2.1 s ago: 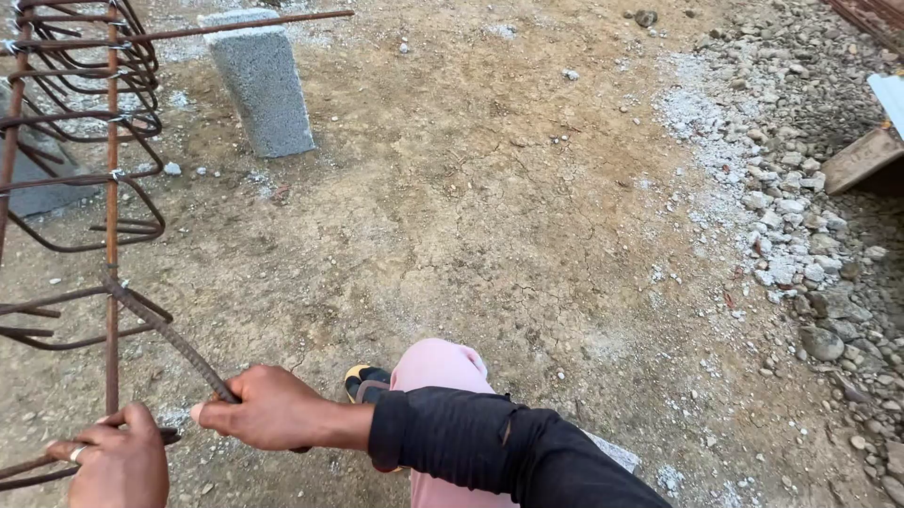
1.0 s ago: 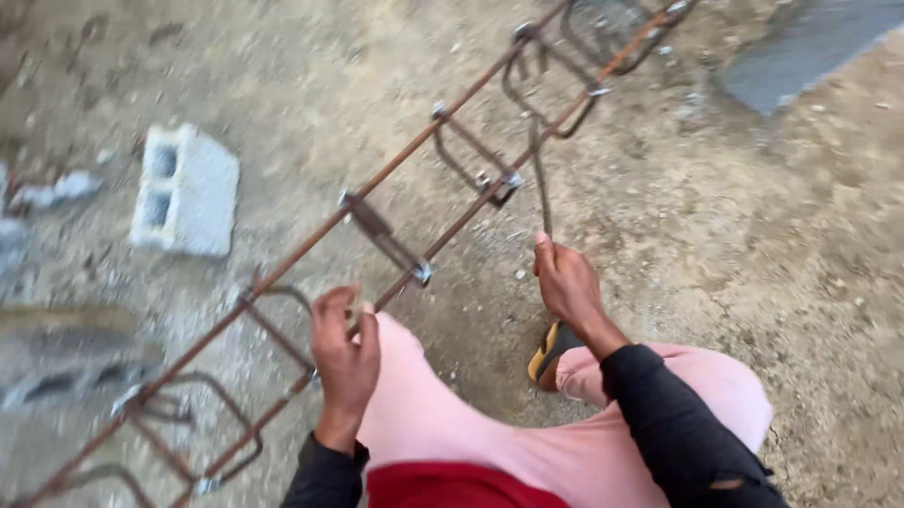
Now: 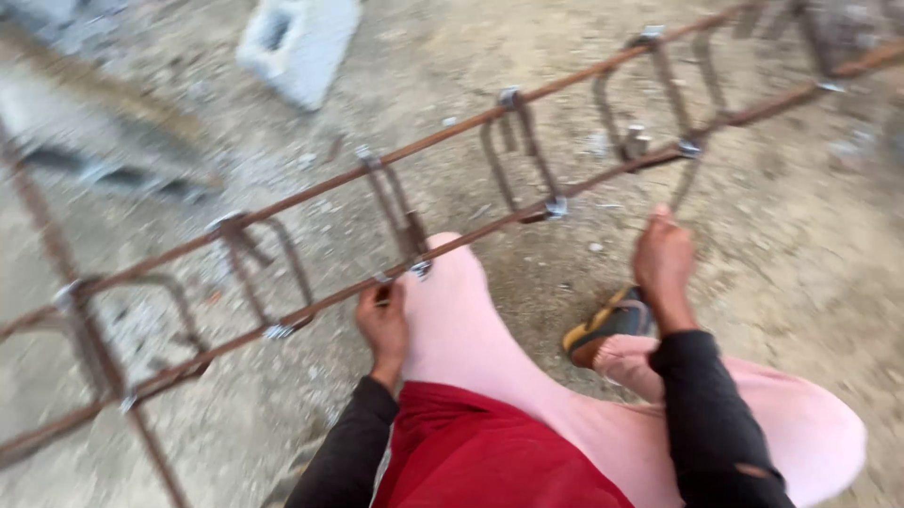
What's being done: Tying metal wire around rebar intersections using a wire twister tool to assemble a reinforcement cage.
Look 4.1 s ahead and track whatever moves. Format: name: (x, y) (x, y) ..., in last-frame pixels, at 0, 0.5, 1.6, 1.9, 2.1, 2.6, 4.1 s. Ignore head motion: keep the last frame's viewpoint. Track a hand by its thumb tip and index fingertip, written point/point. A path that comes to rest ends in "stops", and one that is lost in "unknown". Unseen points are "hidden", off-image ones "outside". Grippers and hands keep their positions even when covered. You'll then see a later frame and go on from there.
hooked steel wire twister tool: (681, 195) (676, 187) (678, 196) (676, 193) (655, 196) (648, 178) outside
folded silver tie wire: hidden (398, 290) hidden hidden (687, 259) (813, 263) (846, 229)
right hand: (661, 209)/(644, 249) (657, 205)/(638, 250) (660, 231)/(634, 263) (672, 226)/(665, 262) (652, 226)/(654, 260) (655, 238)/(650, 250) (849, 230)/(853, 216)

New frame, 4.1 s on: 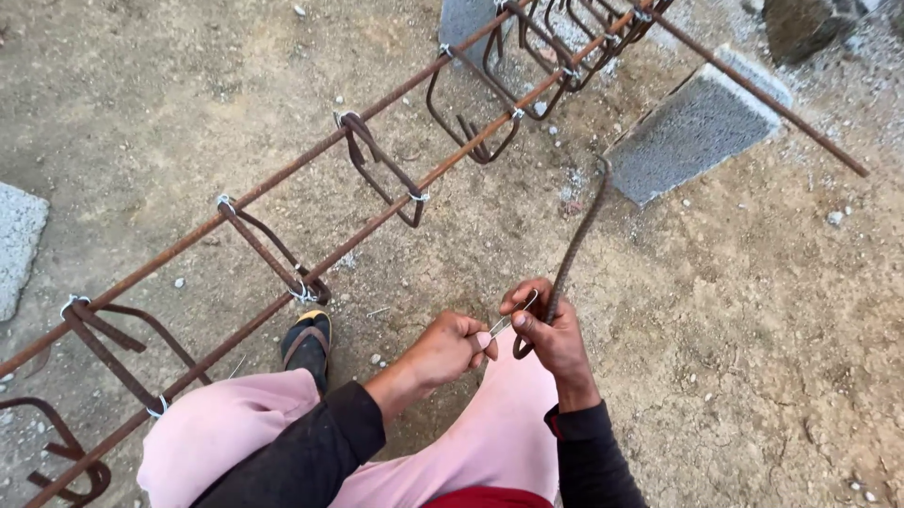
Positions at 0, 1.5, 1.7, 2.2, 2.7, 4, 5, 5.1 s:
hooked steel wire twister tool: (568, 260) (524, 247) (525, 267) (508, 272) (481, 276) (460, 288) (454, 313) (446, 311)
folded silver tie wire: (510, 315) (415, 245) (392, 220) (425, 208) (428, 197) stops
left hand: (484, 339)/(495, 358) (415, 268)/(415, 266) (401, 242)/(404, 239) (419, 221)/(427, 215) (412, 220)/(419, 216) (418, 223)/(423, 227) (447, 220)/(440, 224) (449, 221)/(438, 228)
right hand: (513, 315)/(516, 299) (518, 282)/(517, 254) (516, 295)/(518, 267) (513, 308)/(518, 276) (490, 308)/(490, 274) (464, 332)/(465, 318) (454, 341)/(452, 325) (452, 338)/(450, 322)

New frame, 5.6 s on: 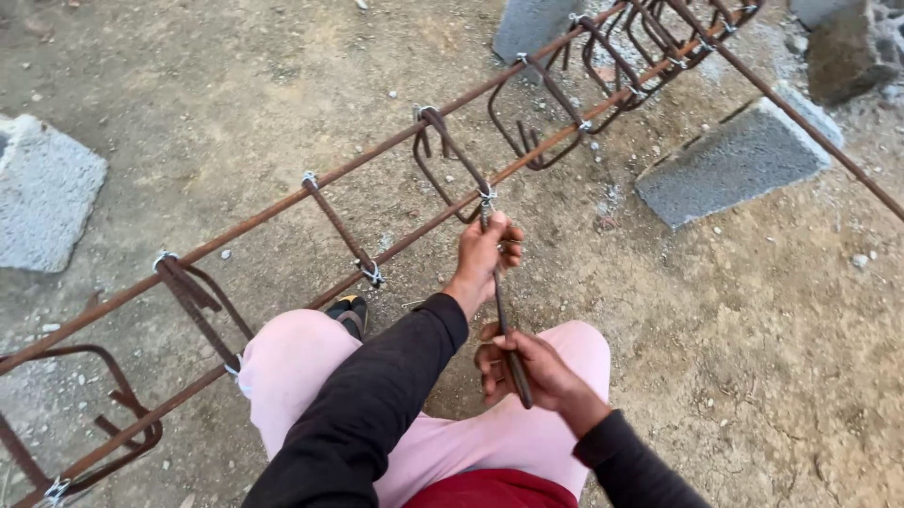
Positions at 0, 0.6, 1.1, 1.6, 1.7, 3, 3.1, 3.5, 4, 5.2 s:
hooked steel wire twister tool: (503, 310) (505, 296) (482, 302) (554, 275) (568, 270) (509, 296) (506, 285) (514, 263) (467, 293) (466, 288)
folded silver tie wire: (487, 202) (485, 201) (493, 200) (493, 196) (493, 195) (489, 193) (482, 190) stops
left hand: (497, 217)/(503, 222) (494, 219)/(500, 226) (500, 218)/(502, 227) (497, 214)/(501, 220) (494, 213)/(501, 221) (475, 206)/(484, 229) (474, 202)/(485, 227) (472, 188)/(502, 208) (483, 189)/(483, 212) (484, 201)/(477, 216)
right hand: (500, 338)/(488, 335) (506, 339)/(518, 336) (470, 329)/(472, 343) (575, 302)/(562, 296) (590, 293)/(581, 289) (518, 312)/(491, 324) (511, 323)/(492, 319) (519, 312)/(535, 296) (457, 328)/(458, 317) (457, 308)/(457, 328)

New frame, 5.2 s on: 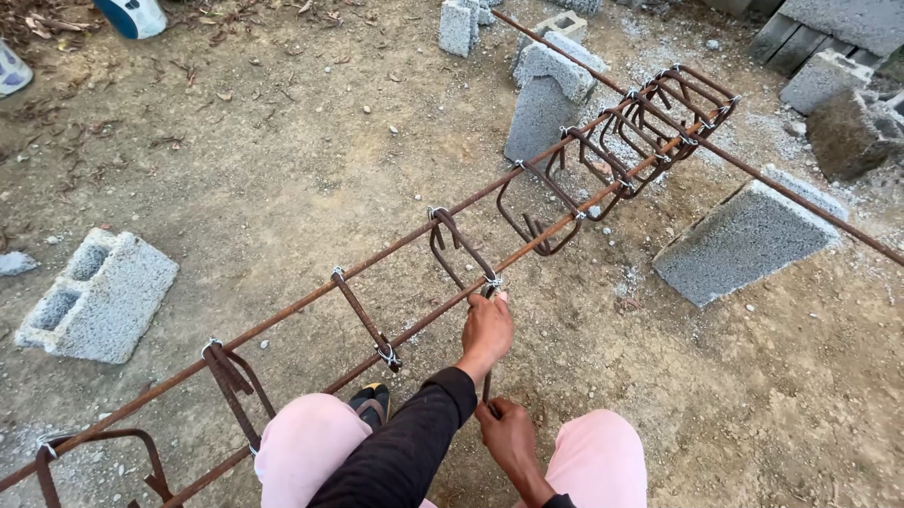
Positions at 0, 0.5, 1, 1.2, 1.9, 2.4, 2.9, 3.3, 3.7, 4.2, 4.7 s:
hooked steel wire twister tool: (486, 384) (464, 424) (473, 375) (470, 367) (445, 449) (444, 454) (444, 453) (441, 450) (483, 374) (501, 369) (517, 372)
left hand: (499, 299)/(493, 313) (506, 298)/(484, 311) (504, 301)/(472, 294) (504, 301)/(481, 305) (493, 300)/(480, 298) (494, 300)/(480, 299) (493, 305)/(478, 296) (497, 306)/(480, 297) (515, 287)/(484, 286) (480, 290)/(471, 247) (486, 301)/(477, 260)
right hand: (477, 405)/(478, 426) (463, 403)/(453, 425) (470, 407)/(456, 416) (459, 400)/(447, 415) (442, 417)/(428, 412) (434, 415)/(433, 425) (443, 409)/(440, 413) (445, 410)/(448, 429) (473, 404)/(477, 431) (493, 414)/(503, 436) (521, 426)/(515, 429)

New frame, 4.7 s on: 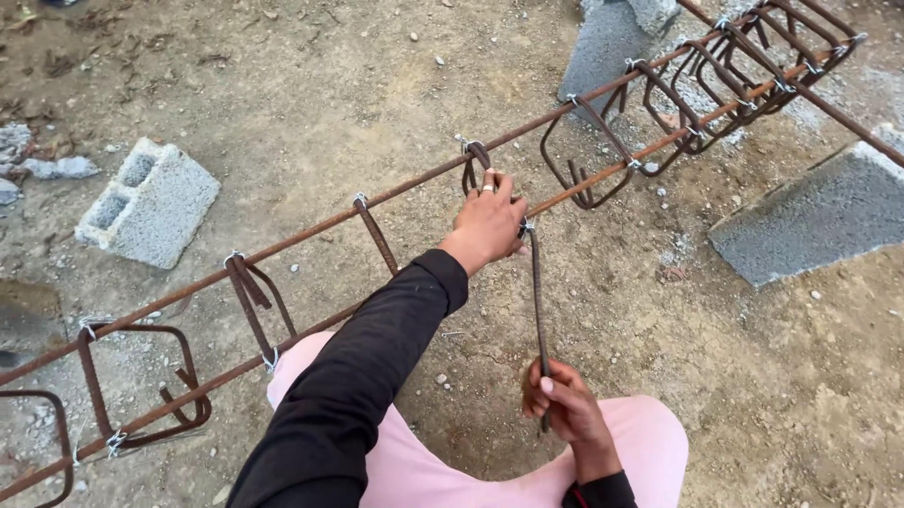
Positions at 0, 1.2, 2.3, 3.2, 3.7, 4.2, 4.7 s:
hooked steel wire twister tool: (541, 327) (564, 312) (571, 306) (577, 356) stops
left hand: (519, 251)/(514, 206) (514, 223)/(515, 209) (523, 234)/(530, 201) (518, 222)/(520, 207) (515, 213)/(520, 204) (520, 219)/(526, 216) (520, 220)/(529, 203)
right hand: (537, 382)/(531, 384) (576, 359)/(571, 371) (560, 347)/(552, 364) (577, 342)/(573, 354) stops

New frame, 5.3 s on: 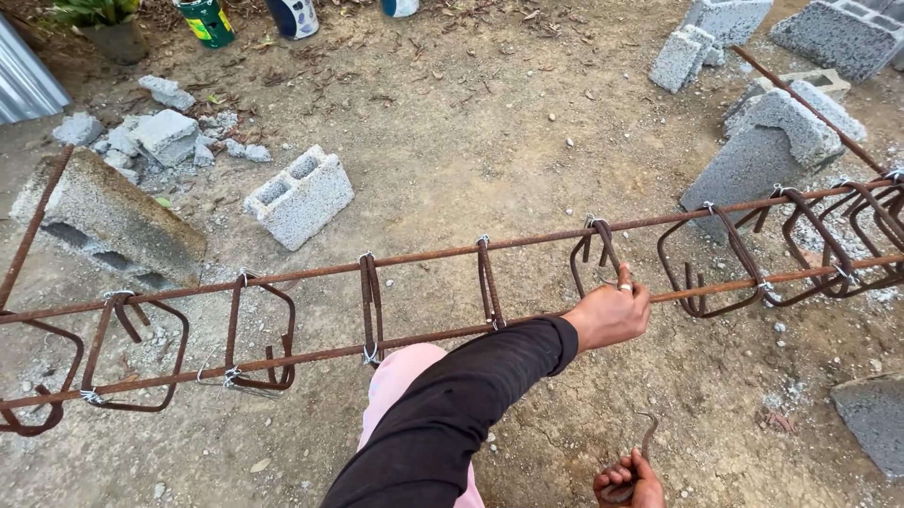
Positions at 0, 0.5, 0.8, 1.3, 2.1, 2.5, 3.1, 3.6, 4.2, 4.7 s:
hooked steel wire twister tool: (640, 459) (642, 449) (645, 454) (632, 453) (613, 451) (608, 455) (609, 442) stops
small bundle of silver tie wires: (201, 375) (201, 375) (201, 375) (201, 375) (228, 382) (282, 402) (433, 367) (433, 327) (430, 337) (436, 342)
left hand: (631, 297)/(635, 290) (634, 302)/(639, 293) (629, 298)/(640, 289) (664, 452)/(680, 418) (255, 396)/(249, 393) (298, 397)/(276, 392) (431, 344)/(419, 345) (427, 362)/(424, 354) (423, 372)/(420, 370) (431, 375)/(424, 376)
right hand: (639, 449)/(632, 459) (637, 446)/(630, 457) (638, 448)/(633, 456) (621, 438)/(624, 445) (617, 437)/(613, 436) (610, 440)/(608, 440) (615, 434)/(610, 433) (616, 439)/(609, 438) (610, 439)/(606, 442) (613, 444)/(608, 447)

